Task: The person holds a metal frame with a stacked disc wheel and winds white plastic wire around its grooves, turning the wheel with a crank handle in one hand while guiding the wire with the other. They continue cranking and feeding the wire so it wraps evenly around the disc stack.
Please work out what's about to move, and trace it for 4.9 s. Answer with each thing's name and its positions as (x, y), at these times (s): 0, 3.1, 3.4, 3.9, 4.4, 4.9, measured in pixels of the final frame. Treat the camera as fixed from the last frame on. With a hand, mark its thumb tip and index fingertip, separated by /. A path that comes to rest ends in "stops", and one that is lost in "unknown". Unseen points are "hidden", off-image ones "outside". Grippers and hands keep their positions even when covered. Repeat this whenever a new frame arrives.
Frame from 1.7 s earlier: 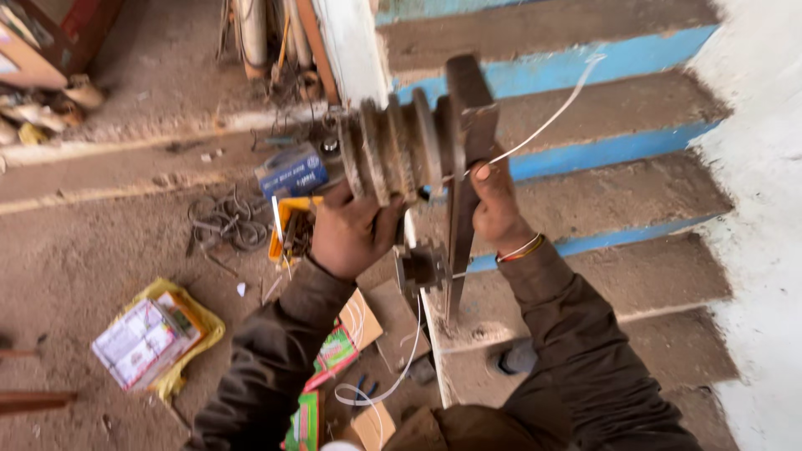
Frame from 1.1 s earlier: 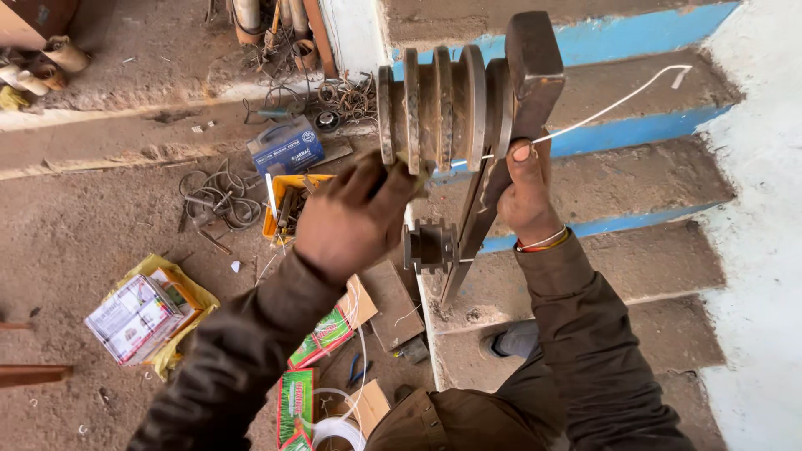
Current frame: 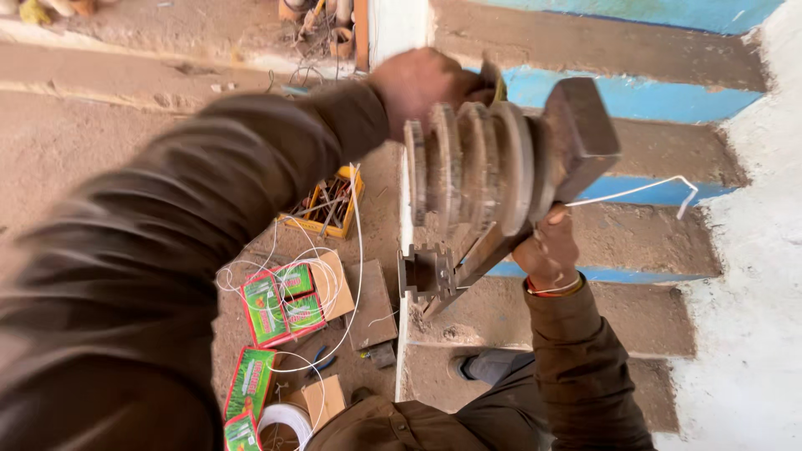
metal winding frame with stacked discs: (501, 182) hidden (440, 255) (536, 202) (506, 154) (468, 213)
white plastic-coated wire: (570, 204) hidden (191, 277) (470, 230) (470, 202) (486, 254)
olive green rag: (491, 83) hidden hidden hidden (468, 309) (500, 111)

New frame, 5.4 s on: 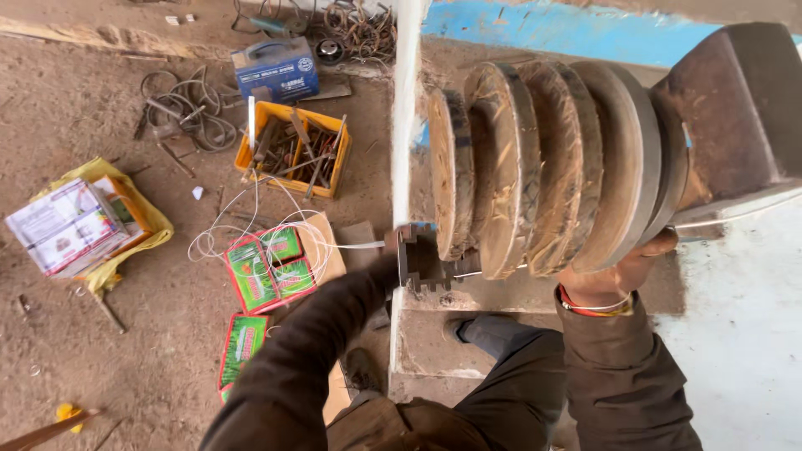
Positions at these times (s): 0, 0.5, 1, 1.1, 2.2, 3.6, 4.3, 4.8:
metal winding frame with stacked discs: (589, 175) (559, 117) (529, 177) (552, 179) (574, 197) (561, 225) (528, 275) (563, 248)
white plastic-coated wire: (474, 273) (545, 194) (495, 277) (498, 273) (503, 293) (508, 291) (497, 346) (517, 313)
olive green rag: (557, 200) (520, 355) (514, 49) hidden hidden hidden hidden (455, 359)
left hand: (438, 237)/(430, 232) (491, 313)/(457, 305) (520, 75)/(516, 65) (484, 121)/(485, 112) (468, 156)/(463, 148) (443, 300)/(431, 289) (508, 214)/(501, 196) (455, 345)/(447, 345)
right hand: (653, 239)/(625, 152) (561, 167)/(590, 130) (600, 228)/(571, 181) (617, 225)/(591, 175) (635, 259)/(605, 204) (596, 285)/(609, 227) (581, 336)/(558, 267) (559, 308)/(583, 263)

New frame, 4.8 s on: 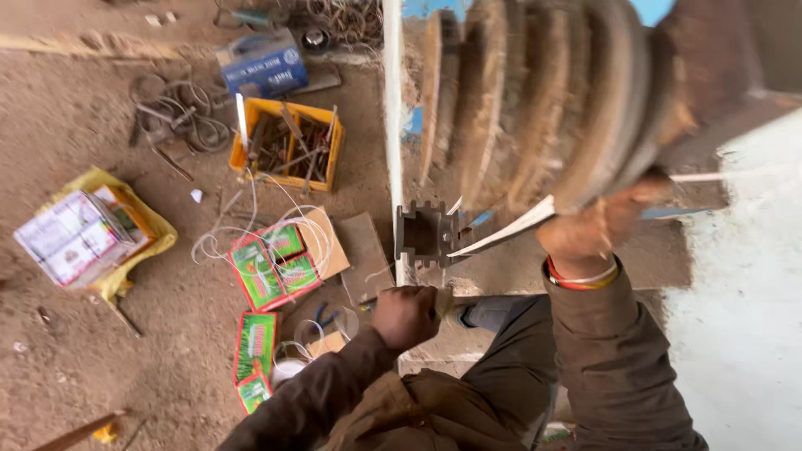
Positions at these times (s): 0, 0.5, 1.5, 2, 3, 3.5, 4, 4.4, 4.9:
metal winding frame with stacked discs: (570, 113) (514, 171) (489, 120) (588, 132) (595, 134) (561, 27) (500, 120) (610, 148) (559, 62)
white plastic-coated wire: (514, 228) (496, 278) (520, 195) (486, 242) (493, 242) (544, 113) (526, 192) (443, 190) (519, 175)
olive green rag: (442, 302) (523, 70) outside hidden hidden (451, 250) outside (486, 161) (455, 263)
left hand: (442, 285)/(432, 286) (553, 63)/(539, 53) outside (453, 182)/(446, 170) (447, 212)/(436, 212) (450, 248)/(434, 251) outside (435, 197)/(438, 187) (438, 258)/(436, 251)
right hand: (569, 201)/(600, 133) (592, 229)/(558, 199) (544, 180)/(538, 164) (724, 146)/(646, 63) (697, 165)/(634, 104) (597, 83)/(594, 64) (537, 173)/(528, 151) (680, 197)/(631, 132) (605, 131)/(604, 57)

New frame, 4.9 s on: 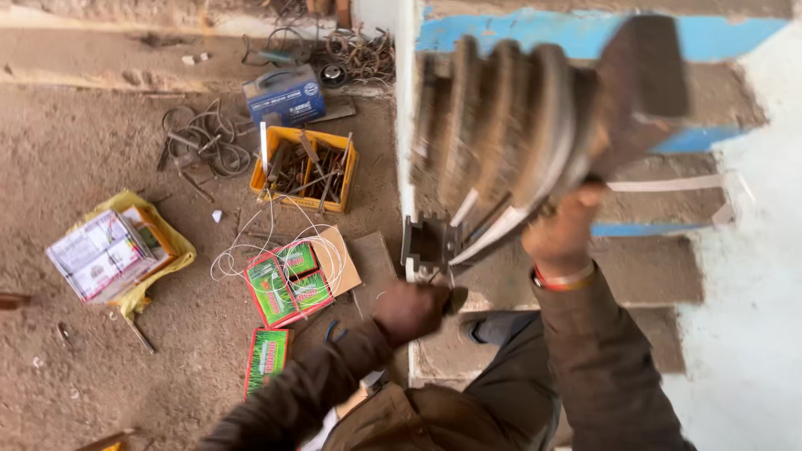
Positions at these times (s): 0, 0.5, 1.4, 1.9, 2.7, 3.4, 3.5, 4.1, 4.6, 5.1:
metal winding frame with stacked discs: (533, 138) (465, 178) (542, 108) (486, 157) (547, 100) (493, 176) (494, 199) (552, 145) (544, 135) (489, 187)
white plastic-coated wire: (508, 223) (494, 233) (531, 176) (501, 214) (509, 205) (525, 218) (526, 227) (497, 251) (523, 209) (509, 230)
olive green rag: (456, 298) (457, 300) (458, 304) (453, 299) (447, 292) (520, 65) (513, 98) (482, 242) (466, 318) (468, 321)
left hand: (440, 294)/(439, 287) (491, 41)/(449, 43) (457, 299)/(449, 292) unknown
right hand: (570, 193)/(569, 133) (524, 211)/(513, 179) (582, 162)/(573, 115) (546, 193)/(521, 168) (588, 169)/(575, 122) (562, 241)/(532, 203) (570, 247)/(540, 206) (622, 201)/(589, 124) (569, 182)/(579, 150) (569, 220)/(547, 183)

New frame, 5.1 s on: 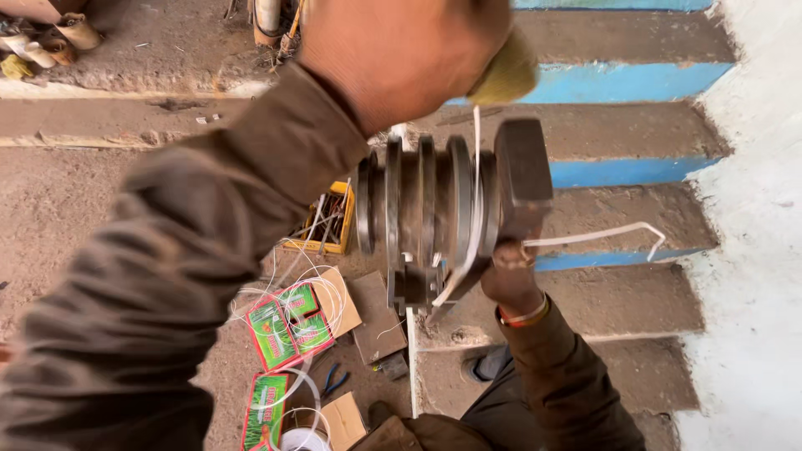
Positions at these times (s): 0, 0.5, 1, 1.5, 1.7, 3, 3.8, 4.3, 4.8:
metal winding frame with stacked discs: (451, 207) (544, 199) (490, 145) (463, 214) (472, 207) (462, 189) (497, 187) (458, 249) (558, 242)
white plastic-coated wire: (472, 244) (467, 297) (479, 207) (479, 238) (461, 281) (481, 243) (492, 262) (484, 299) (480, 325)
olive green rag: (443, 335) (441, 335) (439, 334) (484, 112) (486, 102) (497, 51) (445, 347) (488, 133) hidden
right hand: (523, 231)/(502, 200) (604, 221)/(572, 178) (513, 189)/(521, 146) (507, 262)/(497, 225) (529, 252)/(514, 214) (486, 240)/(505, 211) (553, 241)/(512, 187) (499, 279)/(515, 257) (600, 278)/(587, 227)

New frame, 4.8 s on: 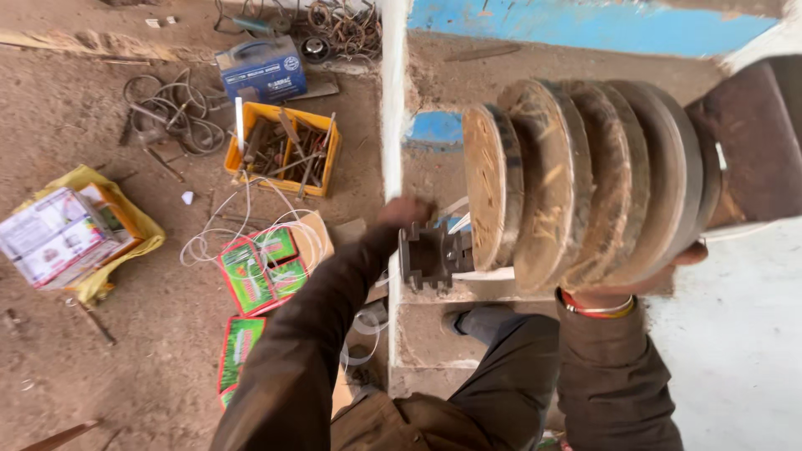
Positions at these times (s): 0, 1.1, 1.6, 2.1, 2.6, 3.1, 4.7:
metal winding frame with stacked discs: (608, 188) (563, 178) (592, 153) (508, 191) (565, 185) (600, 102) (521, 218)
white plastic-coated wire: (486, 273) (492, 272) (541, 241) (480, 285) (505, 272) (657, 237) (495, 306)
olive green rag: hidden hidden (456, 305) hidden hidden (428, 156) (608, 78)
left hand: (435, 217)/(433, 213) (478, 143)/(463, 140) (443, 307)/(442, 302) (488, 120)/(480, 117) (438, 267)/(434, 261) (544, 257)/(522, 266) (543, 70)/(537, 56)
right hand: (653, 233)/(649, 173) (654, 240)/(633, 174) (557, 227)/(656, 214) (533, 249)/(542, 214) (629, 262)/(644, 178) (534, 208)/(550, 160) (548, 266)/(546, 213)

